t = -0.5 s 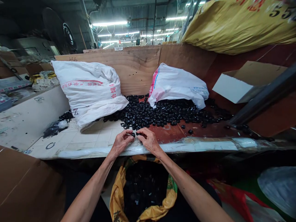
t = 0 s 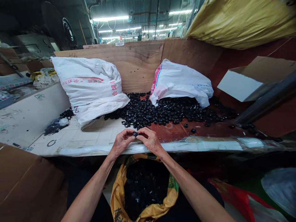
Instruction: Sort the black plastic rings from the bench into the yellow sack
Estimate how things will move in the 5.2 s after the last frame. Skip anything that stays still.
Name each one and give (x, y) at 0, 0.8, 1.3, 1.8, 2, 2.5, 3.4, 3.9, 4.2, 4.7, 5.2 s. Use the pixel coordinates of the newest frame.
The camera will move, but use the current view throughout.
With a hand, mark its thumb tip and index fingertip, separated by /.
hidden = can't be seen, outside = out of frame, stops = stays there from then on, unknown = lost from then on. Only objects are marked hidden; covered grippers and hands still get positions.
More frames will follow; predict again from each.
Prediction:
black plastic ring: (136, 134) hidden hidden (133, 143) (133, 144) hidden hidden hidden hidden hidden hidden

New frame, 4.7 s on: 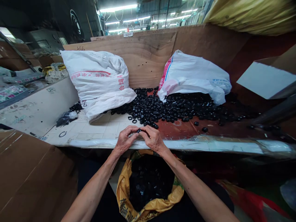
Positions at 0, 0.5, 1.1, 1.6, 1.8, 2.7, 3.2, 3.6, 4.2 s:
black plastic ring: (139, 131) (139, 130) (138, 132) (140, 139) (140, 141) (144, 151) (144, 160) hidden hidden
left hand: (138, 134)/(139, 131) (137, 133)/(138, 130) (136, 136)/(137, 133) (138, 142)/(139, 140) (139, 144)/(139, 141) (141, 155)/(143, 151) (139, 160)/(144, 157) (137, 122)/(135, 119) (141, 133)/(140, 128)
right hand: (141, 131)/(139, 132) (139, 133)/(139, 133) (139, 134)/(139, 136) (143, 141)/(140, 141) (143, 143)/(141, 143) (145, 153)/(145, 153) (145, 156)/(147, 160) (143, 129)/(146, 126) (144, 131)/(141, 124)

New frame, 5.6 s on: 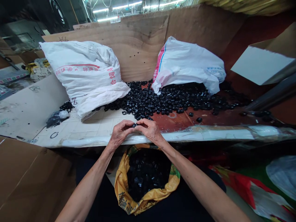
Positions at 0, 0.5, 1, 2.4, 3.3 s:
black plastic ring: (135, 125) (136, 126) (137, 126) (143, 168) hidden
left hand: (134, 129)/(133, 125) (137, 131)/(136, 128) (137, 131)/(135, 126) (142, 172)/(143, 167) (144, 186)/(150, 182)
right hand: (136, 126)/(137, 126) (135, 126)/(139, 127) (135, 127)/(138, 128) (146, 166)/(146, 172) (148, 178)/(150, 183)

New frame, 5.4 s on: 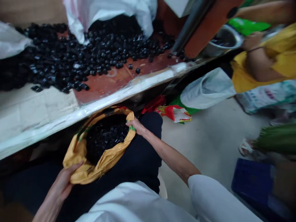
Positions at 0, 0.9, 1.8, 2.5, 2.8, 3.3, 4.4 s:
yellow woven sack: (102, 145) (100, 147) (97, 152) stops
black plastic ring: hidden hidden hidden hidden (69, 104) (67, 106) (60, 102)
black plastic ring: hidden hidden hidden hidden (41, 112) (49, 112) (55, 108)
right hand: (126, 122)/(126, 120) (127, 124)/(126, 117) (73, 98)/(69, 84) (77, 99)/(67, 89) (73, 106)/(63, 104) (69, 107)/(63, 107) (61, 106)/(61, 101)

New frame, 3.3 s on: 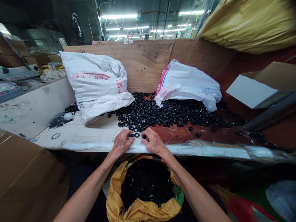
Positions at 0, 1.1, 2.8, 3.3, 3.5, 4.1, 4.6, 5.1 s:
black plastic ring: (144, 137) (142, 133) hidden hidden hidden (142, 170) (146, 176) hidden

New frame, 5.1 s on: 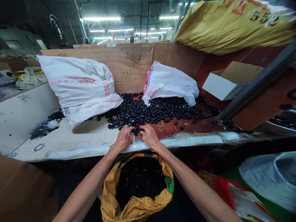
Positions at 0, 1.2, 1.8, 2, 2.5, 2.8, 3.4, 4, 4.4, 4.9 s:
black plastic ring: (138, 130) (133, 136) (130, 137) (131, 137) (130, 137) (130, 137) (130, 139) (132, 152) (137, 157) (139, 165)
left hand: (131, 133)/(134, 129) (126, 137)/(127, 134) (128, 140)/(129, 139) (130, 140)/(129, 137) (132, 141)/(130, 136) (131, 141)/(130, 137) (130, 143)/(131, 139) (132, 155)/(133, 150) (136, 161)/(137, 156) (139, 169)/(139, 164)
right hand: (143, 132)/(140, 130) (132, 138)/(130, 136) (133, 138)/(131, 136) (134, 138)/(131, 136) (134, 137)/(131, 136) (132, 137)/(132, 139) (133, 139)/(131, 139) (136, 150)/(134, 154) (139, 160)/(137, 158) (143, 165)/(141, 166)

